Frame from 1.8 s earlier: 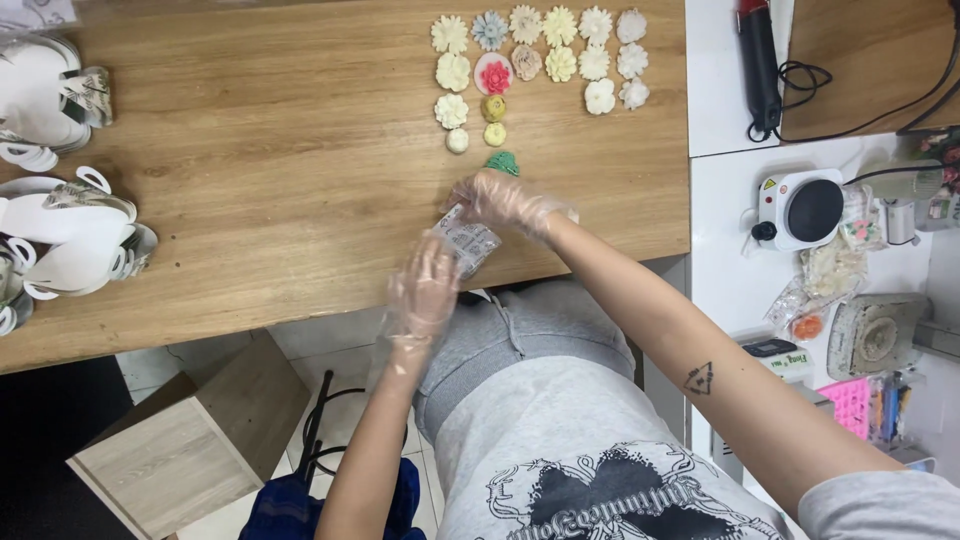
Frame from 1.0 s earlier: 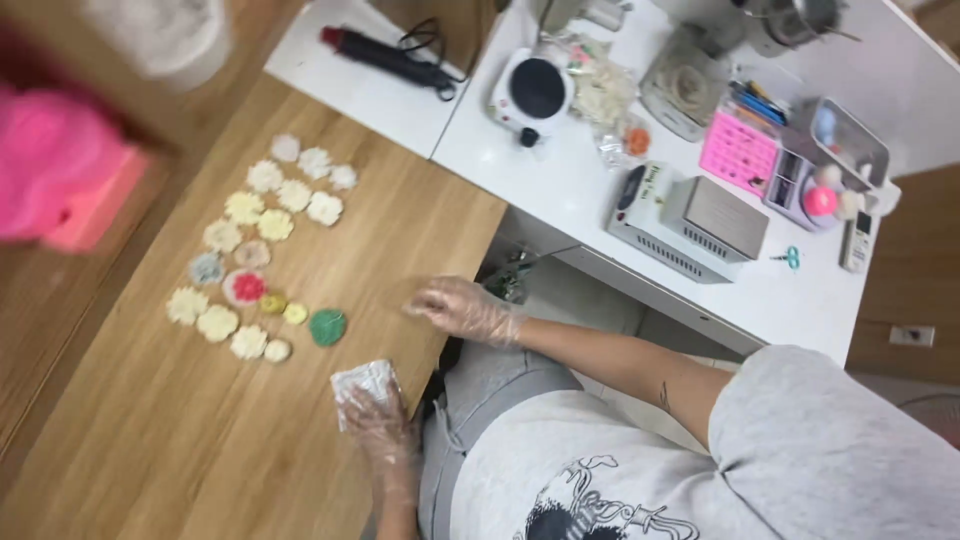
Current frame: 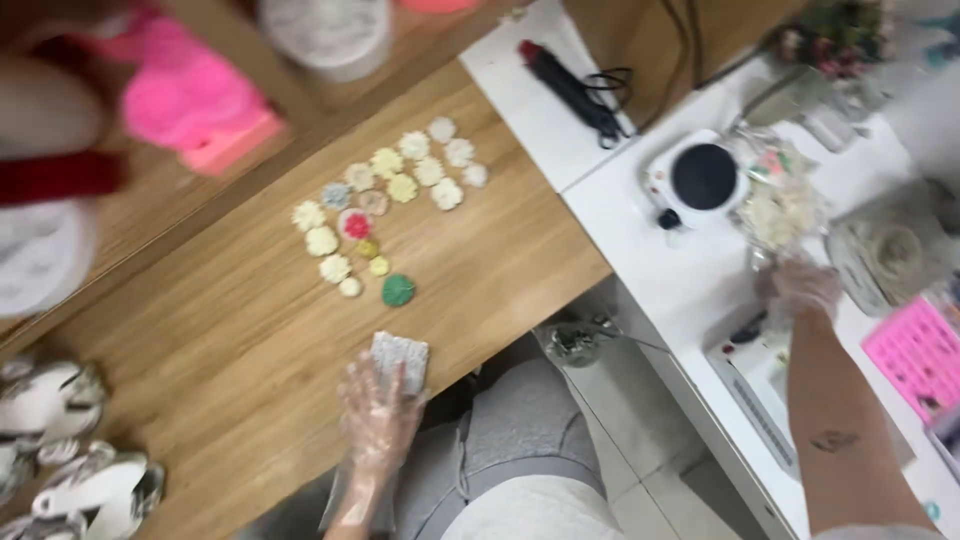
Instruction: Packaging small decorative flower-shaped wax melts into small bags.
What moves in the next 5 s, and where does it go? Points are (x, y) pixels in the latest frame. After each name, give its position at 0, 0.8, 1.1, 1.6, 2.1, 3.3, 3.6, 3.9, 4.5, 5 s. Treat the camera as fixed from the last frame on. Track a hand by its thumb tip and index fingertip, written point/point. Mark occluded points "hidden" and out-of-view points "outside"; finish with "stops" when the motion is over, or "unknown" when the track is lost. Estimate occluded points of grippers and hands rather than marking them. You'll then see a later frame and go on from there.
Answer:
stack of small printed bags: (399, 363) (366, 364) (340, 356) (316, 378) (326, 392) (231, 461) stops
orange rose wax melt: hidden hidden (435, 317) (412, 332) (385, 353) (312, 375) (271, 422) (277, 414) (291, 396) (295, 392)
small printed bag: (743, 268) (614, 313) (429, 308) (403, 326) (379, 350) (302, 362) (277, 400) (258, 424) (305, 405) (308, 403)
left hand: (420, 403)/(403, 361) (388, 392)/(409, 356) (363, 385)/(385, 349) (360, 398)/(319, 352) (344, 418)/(344, 354) (298, 400)/(307, 369) (289, 425)/(259, 388) (265, 444)/(194, 465) (324, 425)/(325, 429) (305, 434)/(313, 368)
right hand: (775, 290)/(787, 272) (630, 301)/(629, 291) (450, 308)/(458, 272) (412, 327)/(414, 315) (378, 336)/(377, 341) (324, 357)/(325, 343) (278, 411)/(276, 373) (302, 424)/(300, 401) (326, 380)/(349, 375) (335, 368)/(338, 352)

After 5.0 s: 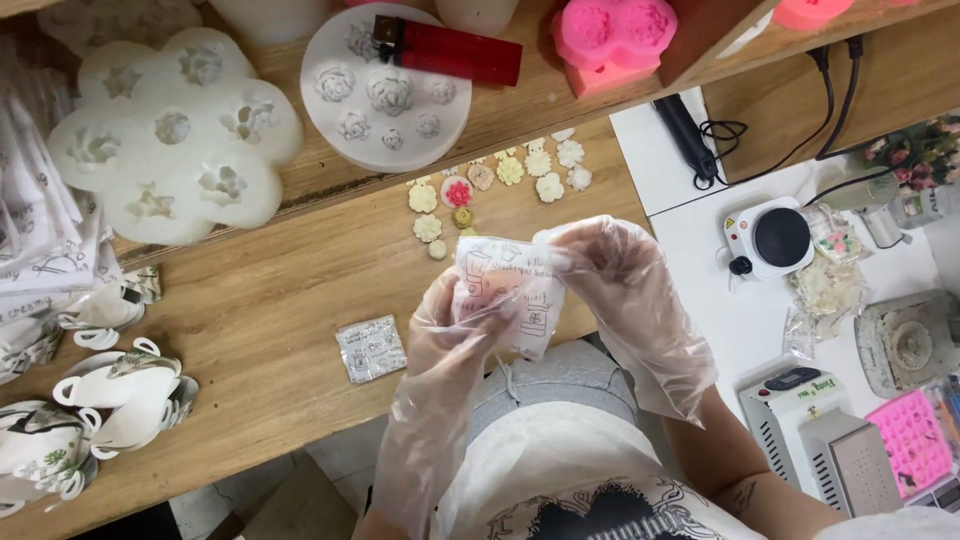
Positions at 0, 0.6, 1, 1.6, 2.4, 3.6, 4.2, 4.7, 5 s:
orange rose wax melt: (497, 280) (476, 299) (461, 313) (462, 328) (443, 318) (461, 301) (473, 320) (489, 334) (497, 330)
small printed bag: (507, 293) (485, 264) (487, 309) (477, 322) (460, 309) (478, 297) (481, 310) (485, 322) (488, 321)
left hand: (513, 313)/(496, 271) (494, 298)/(483, 263) (488, 329)/(478, 275) (490, 339)/(467, 300) (465, 330)/(452, 292) (456, 337)/(390, 263) (459, 311)/(464, 300) (474, 330)/(462, 317) (479, 329)/(474, 322)
right hand: (554, 262)/(554, 251) (502, 299)/(502, 259) (537, 246)/(524, 248) (500, 306)/(515, 295) (494, 341)/(484, 308) (506, 322)/(487, 290) (512, 325)/(497, 305) (504, 345)/(482, 331) (505, 332)/(482, 317)

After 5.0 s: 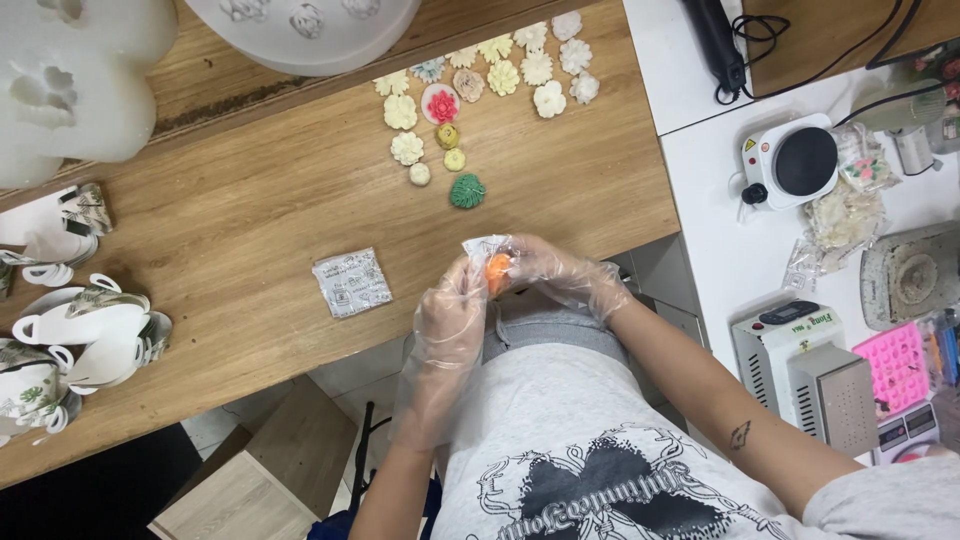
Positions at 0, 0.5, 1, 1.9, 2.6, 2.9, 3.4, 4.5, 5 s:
orange rose wax melt: (498, 270) (497, 219) (475, 213) (475, 194) stops
small printed bag: (487, 260) (388, 250) (353, 268) (392, 245) (440, 238) (455, 268) (464, 268) (400, 310) (414, 335)
left hand: (479, 269)/(472, 260) (366, 266)/(371, 258) (328, 278)/(337, 280) (366, 267)/(373, 258) (410, 266)/(406, 259) (438, 267)/(406, 211) (453, 267)/(448, 240) (368, 303)/(365, 303) (388, 322)/(385, 321)
right hand: (507, 273)/(481, 254) (505, 218)/(502, 222) (478, 210)/(484, 222) (472, 263)/(461, 262) (459, 243)/(458, 232) (482, 258)/(472, 235) (490, 256)/(476, 228) (452, 304)/(460, 297) (450, 320)/(435, 281)

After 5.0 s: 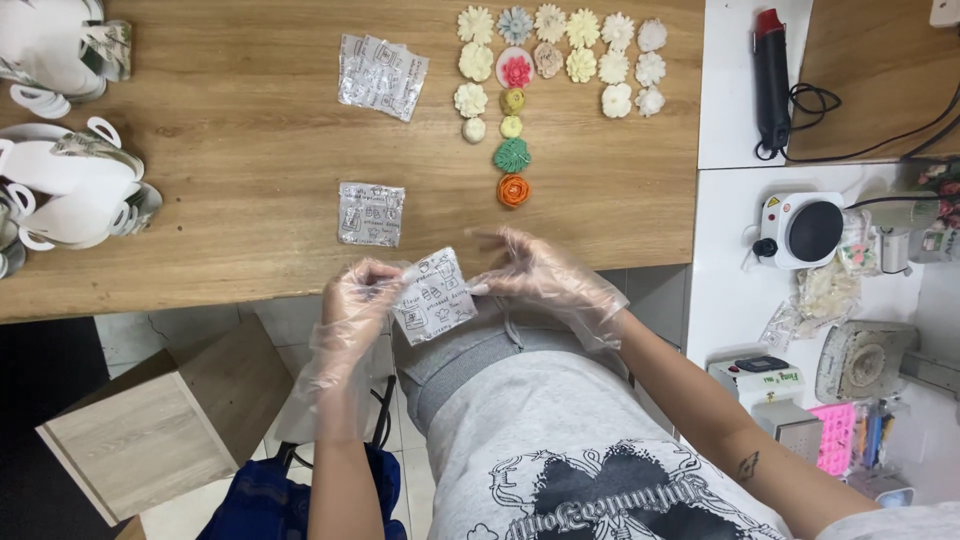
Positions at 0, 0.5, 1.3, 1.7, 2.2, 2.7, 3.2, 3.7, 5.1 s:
small printed bag: (434, 295) (370, 215) hidden hidden hidden hidden hidden hidden hidden
fanned bunch of small printed bags: (381, 77) (381, 77) (355, 41) (367, 43) (354, 39) (354, 60) (354, 115) (350, 212) hidden
left hand: (407, 278)/(403, 276) (301, 222)/(287, 216) (396, 209)/(376, 173) (396, 202)/(376, 166) (397, 200)/(377, 163) (394, 200)/(373, 160) (387, 232)/(327, 192) (376, 262)/(310, 205) (380, 256)/(349, 215)
right hand: (480, 288)/(470, 248) (399, 196)/(402, 199) (390, 65)/(402, 41) (386, 44)/(404, 13) (367, 42)/(358, 0) (355, 67)/(346, 15) (356, 115)/(365, 98) (351, 210)/(332, 155) (387, 241)/(364, 212)

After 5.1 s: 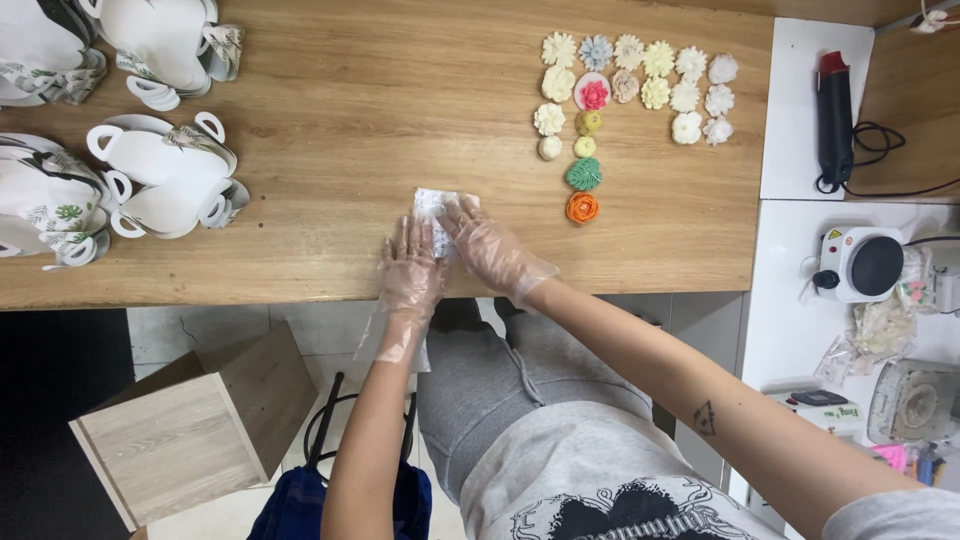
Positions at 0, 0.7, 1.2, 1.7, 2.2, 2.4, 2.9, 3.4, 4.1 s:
stack of small printed bags: (446, 220) (442, 225) (434, 230) (492, 265) (580, 232) (622, 240) (642, 238) (640, 240) (622, 225)
left hand: (450, 257)/(427, 215) (437, 246)/(433, 246) (400, 254)/(412, 244) (460, 282)/(469, 289) (420, 166)/(396, 105) outside outside outside outside
right hand: (463, 242)/(443, 213) (452, 250)/(445, 223) (463, 216)/(464, 187) (505, 242)/(526, 239) (670, 231)/(676, 218) (734, 238)/(750, 220) (779, 218)/(769, 201) (765, 230)/(773, 214) (764, 195)/(751, 183)

